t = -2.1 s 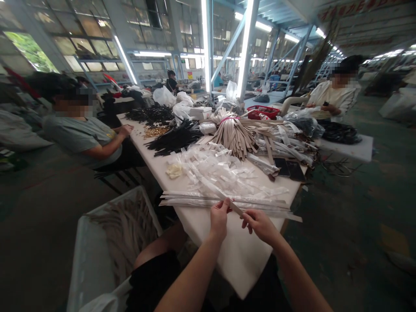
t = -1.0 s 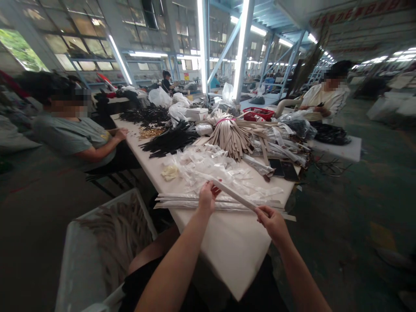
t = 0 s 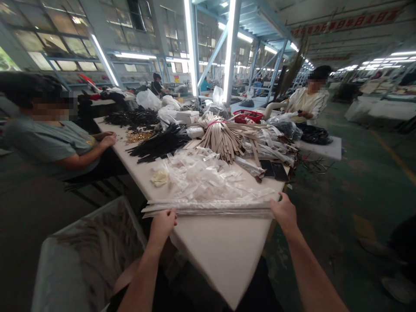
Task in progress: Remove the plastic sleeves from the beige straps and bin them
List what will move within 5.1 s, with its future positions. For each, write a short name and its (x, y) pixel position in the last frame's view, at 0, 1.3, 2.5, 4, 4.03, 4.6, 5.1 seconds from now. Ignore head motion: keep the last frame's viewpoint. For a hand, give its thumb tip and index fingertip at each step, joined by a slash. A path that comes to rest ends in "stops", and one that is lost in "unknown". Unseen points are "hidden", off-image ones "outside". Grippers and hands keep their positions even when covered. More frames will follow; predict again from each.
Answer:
clear plastic sleeve: hidden (203, 189) (213, 201) (217, 199) stops
left hand: (178, 207)/(178, 216) (205, 190)/(205, 191) (208, 194)/(209, 195) (221, 202)/(219, 207) stops
right hand: (268, 197)/(273, 195) (208, 195)/(207, 197) (218, 204)/(219, 208) stops

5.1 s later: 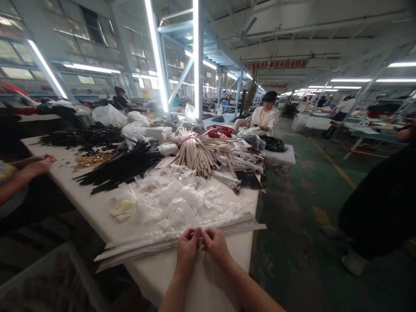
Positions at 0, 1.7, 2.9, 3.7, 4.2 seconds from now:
clear plastic sleeve: (198, 225) (187, 220) (187, 226) (187, 225) (180, 226)
beige strap: hidden (222, 160) (218, 205) stops
left hand: (201, 230)/(201, 235) (199, 227)/(199, 232) (192, 228)/(194, 234) (193, 228)/(197, 232) (189, 229)/(192, 232)
right hand: (202, 231)/(202, 240) (224, 169)/(223, 169) (200, 243)/(198, 254) (203, 243)/(202, 253) (203, 243)/(205, 254)

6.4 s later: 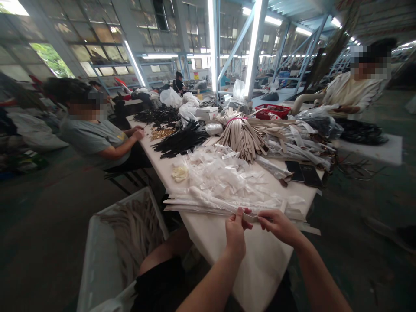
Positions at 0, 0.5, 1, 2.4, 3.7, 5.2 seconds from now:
clear plastic sleeve: (211, 199) (214, 203) (220, 203) (216, 200) (221, 204) hidden
beige strap: (246, 216) (243, 211) (243, 211) (229, 205) (226, 205) hidden
left hand: (239, 207)/(245, 210) (248, 211)/(252, 212) (254, 213)/(257, 219) (256, 211)/(257, 214) (225, 206)/(221, 205) (245, 220)/(245, 229)
right hand: (260, 219)/(265, 230) (262, 219)/(268, 230) (270, 221)/(279, 231) (258, 212)/(259, 216) (278, 214)/(279, 219) (250, 167)/(250, 167)

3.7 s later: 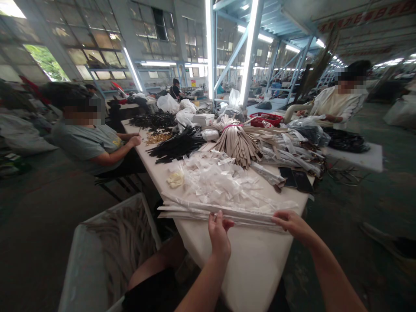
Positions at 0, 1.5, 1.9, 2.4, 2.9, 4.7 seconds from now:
clear plastic sleeve: hidden (241, 173) (238, 180) (230, 214) (222, 207) (235, 220)
left hand: (221, 212)/(217, 211) (241, 226)/(241, 235) (241, 223)/(243, 228) (230, 199)/(230, 199) (201, 180)/(201, 179) (241, 224)/(240, 229)
right hand: (272, 219)/(274, 225) (245, 173)/(245, 173) (244, 184)/(244, 189) (240, 239)/(242, 247) (253, 247)/(255, 252) (249, 217)/(248, 223)

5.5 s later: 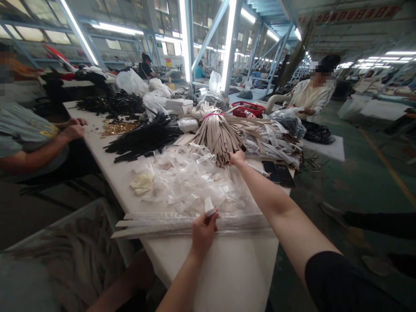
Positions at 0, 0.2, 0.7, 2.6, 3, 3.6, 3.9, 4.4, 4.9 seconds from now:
clear plastic sleeve: (209, 205) (208, 203) (204, 208) (207, 225) (207, 229) (206, 230) (208, 228) (204, 225) (194, 223)
beige strap: (228, 144) (227, 141) (231, 189) (240, 195) (240, 198) (240, 200) (241, 200) (244, 205) (263, 223)
left hand: (218, 215)/(218, 213) (214, 214)/(216, 216) (216, 216)/(216, 216) (220, 238)/(222, 239) (210, 232)/(212, 233) (213, 232)/(214, 238) (217, 233)/(219, 237) (219, 235)/(219, 238) (223, 243)/(222, 247)
right hand: (229, 152)/(231, 153) (228, 153)/(229, 152) (246, 237)/(242, 229) (224, 236)/(223, 249) (227, 240)/(223, 237) (224, 238)/(224, 252) (223, 239)/(222, 247) (230, 238)/(228, 242) (240, 255)/(245, 269)

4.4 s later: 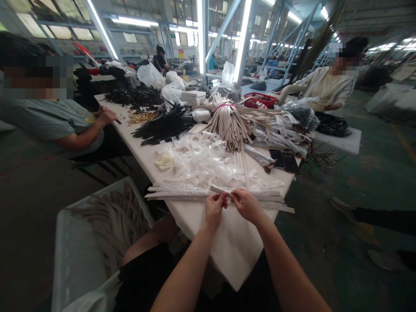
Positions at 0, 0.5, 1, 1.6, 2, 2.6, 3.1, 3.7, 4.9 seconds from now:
clear plastic sleeve: (214, 188) (207, 182) (202, 189) (195, 186) (189, 186) (188, 186) (193, 186) (197, 192) (203, 193)
beige strap: (246, 175) (259, 184) (262, 188) (246, 205) (238, 200) (232, 199) (227, 202) (225, 203) (215, 198)
left hand: (226, 194)/(225, 198) (228, 195)/(227, 200) (229, 203)/(228, 208) (230, 201)/(228, 206) (231, 198)/(228, 203) (228, 194)/(232, 197) (230, 199)/(235, 202) (237, 206)/(246, 220) (242, 207)/(252, 222)
right hand: (234, 198)/(232, 201) (240, 203)/(243, 214) (244, 209)/(247, 219) (245, 205)/(247, 214) (246, 202)/(248, 208) (254, 205)/(256, 213) (254, 211)/(255, 218) (247, 212)/(250, 221) (257, 212)/(260, 220)

